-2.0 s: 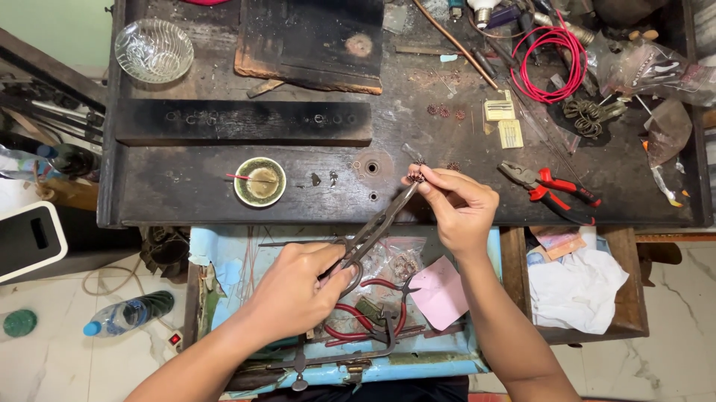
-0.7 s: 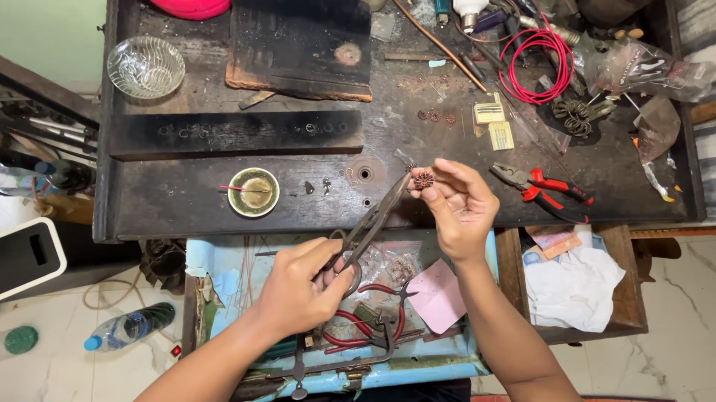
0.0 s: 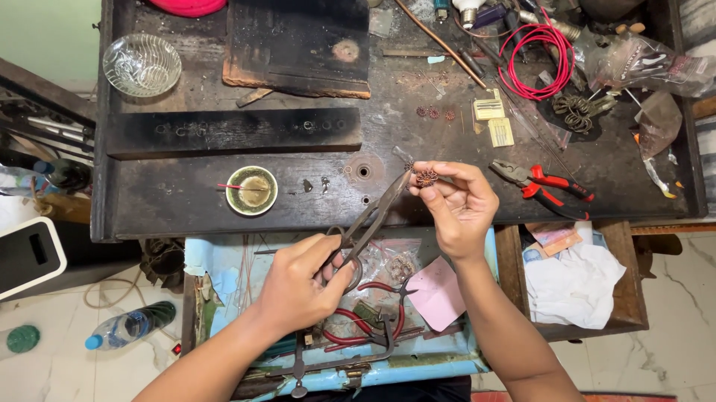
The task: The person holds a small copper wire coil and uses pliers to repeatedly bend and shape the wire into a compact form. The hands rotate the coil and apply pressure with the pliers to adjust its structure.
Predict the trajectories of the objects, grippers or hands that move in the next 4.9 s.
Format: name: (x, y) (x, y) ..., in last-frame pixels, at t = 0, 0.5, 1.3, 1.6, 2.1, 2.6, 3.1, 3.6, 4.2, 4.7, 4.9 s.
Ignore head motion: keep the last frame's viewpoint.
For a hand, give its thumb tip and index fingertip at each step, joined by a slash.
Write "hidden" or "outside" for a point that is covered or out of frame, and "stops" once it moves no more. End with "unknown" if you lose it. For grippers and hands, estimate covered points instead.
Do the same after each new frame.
small copper wire coil: (426, 178) (426, 178) (425, 176) (422, 176) (419, 177) (414, 178) (410, 179) (410, 180) (411, 177) (423, 173) (422, 173)
left hand: (349, 264)/(344, 263) (348, 265)/(345, 257) (352, 268)/(345, 258) (353, 269)/(345, 262) (353, 271)/(342, 265) (351, 277)/(332, 287) (350, 277)/(332, 289) (349, 275)/(332, 291) (352, 272)/(339, 285) (353, 275)/(344, 273) (352, 275)/(342, 273)
right hand: (426, 188)/(437, 173) (422, 190)/(434, 168) (426, 188)/(433, 169) (425, 188)/(430, 170) (423, 186)/(427, 176) (418, 185)/(420, 173) (415, 185)/(416, 174) (415, 185)/(416, 175) (417, 183)/(417, 173) (424, 182)/(429, 166) (424, 183)/(430, 167)

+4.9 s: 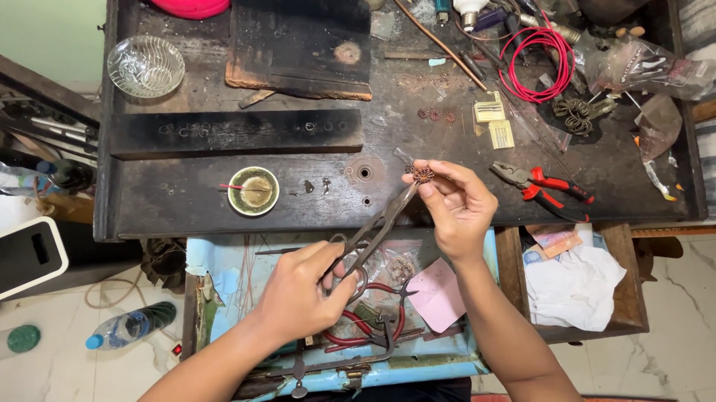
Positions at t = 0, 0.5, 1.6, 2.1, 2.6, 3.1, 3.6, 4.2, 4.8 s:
small copper wire coil: (423, 174) (420, 176) (413, 178) stops
left hand: (353, 276)/(342, 274) (353, 274)/(340, 275) (350, 277)/(329, 286) (349, 278)/(329, 289) (350, 279)/(331, 292) (351, 275)/(338, 288) (351, 275)/(333, 288) (352, 274)/(344, 284) (352, 273)/(335, 286)
right hand: (424, 184)/(431, 168) (422, 187)/(428, 172) (416, 185)/(417, 176) (414, 186)/(416, 177) stops

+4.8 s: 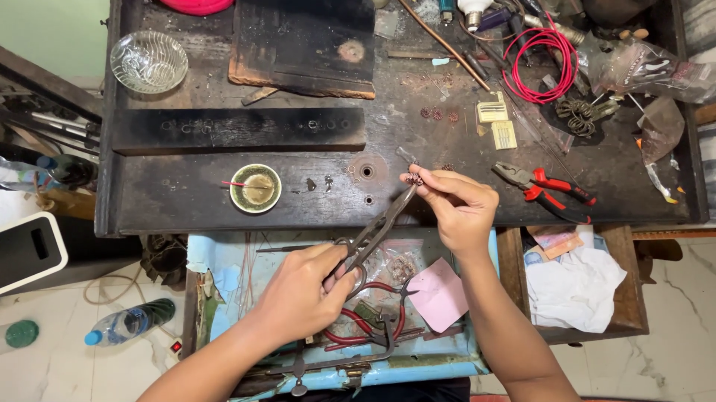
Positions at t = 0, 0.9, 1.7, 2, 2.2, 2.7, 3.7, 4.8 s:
right hand: (418, 187)/(420, 181) (427, 182)/(431, 171) (423, 189)/(436, 175) (424, 188)/(433, 176) (425, 187)/(432, 176) (423, 187)/(427, 178) stops

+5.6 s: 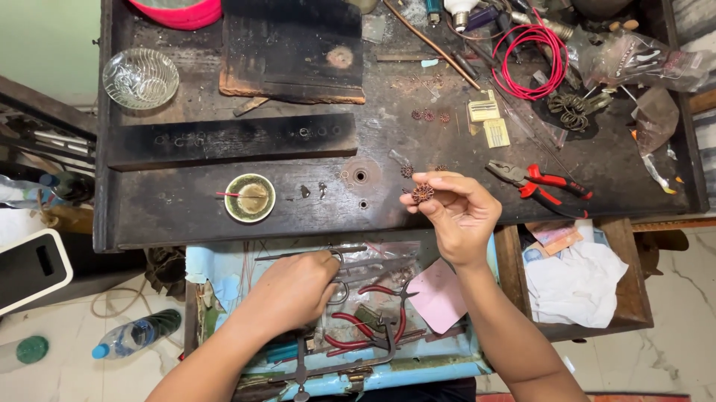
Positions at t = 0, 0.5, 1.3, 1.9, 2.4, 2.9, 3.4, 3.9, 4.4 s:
small copper wire coil: (422, 193) (425, 199) (422, 218) (402, 236) (392, 253) (392, 255) stops
long steel pliers with loop handles: (345, 269) (330, 257) hidden hidden (298, 245) stops
left hand: (333, 287)/(324, 281) (319, 269)/(316, 262) (359, 260)/(356, 247) (388, 244)/(386, 240) (359, 262)/(377, 261) (357, 261)/(375, 262) (363, 260)/(374, 262) stops
right hand: (427, 201)/(432, 187) (426, 210)/(439, 198) (415, 229)/(436, 215) (399, 242)/(416, 238) (390, 256)/(408, 255) (392, 255)/(408, 257) (393, 252)/(408, 258) (397, 254)/(409, 259) (391, 261)/(406, 259)

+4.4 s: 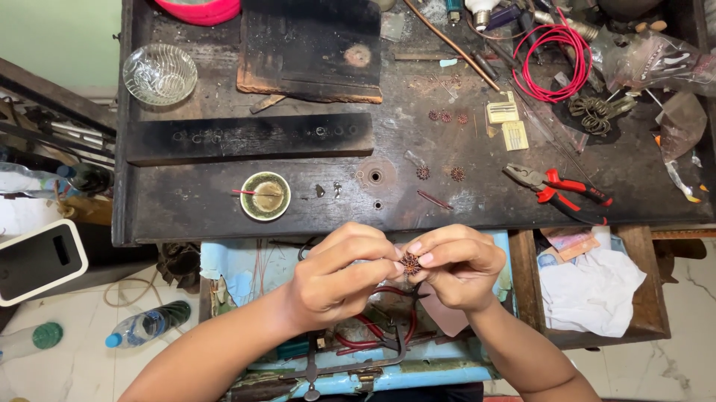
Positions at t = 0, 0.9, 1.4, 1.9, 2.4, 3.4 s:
small copper wire coil: (409, 264) (410, 255) (411, 266) (411, 266) (410, 263) (476, 173)
left hand: (383, 271)/(395, 270) (405, 261)/(397, 252) (402, 265)/(400, 275) (398, 260)/(400, 277) (399, 256)/(399, 275) (385, 282)/(386, 280)
right hand: (409, 265)/(424, 264) (415, 265)/(427, 249) (413, 278)/(419, 263) (412, 277)/(419, 264) (410, 273)/(417, 261) (476, 180)/(493, 176)

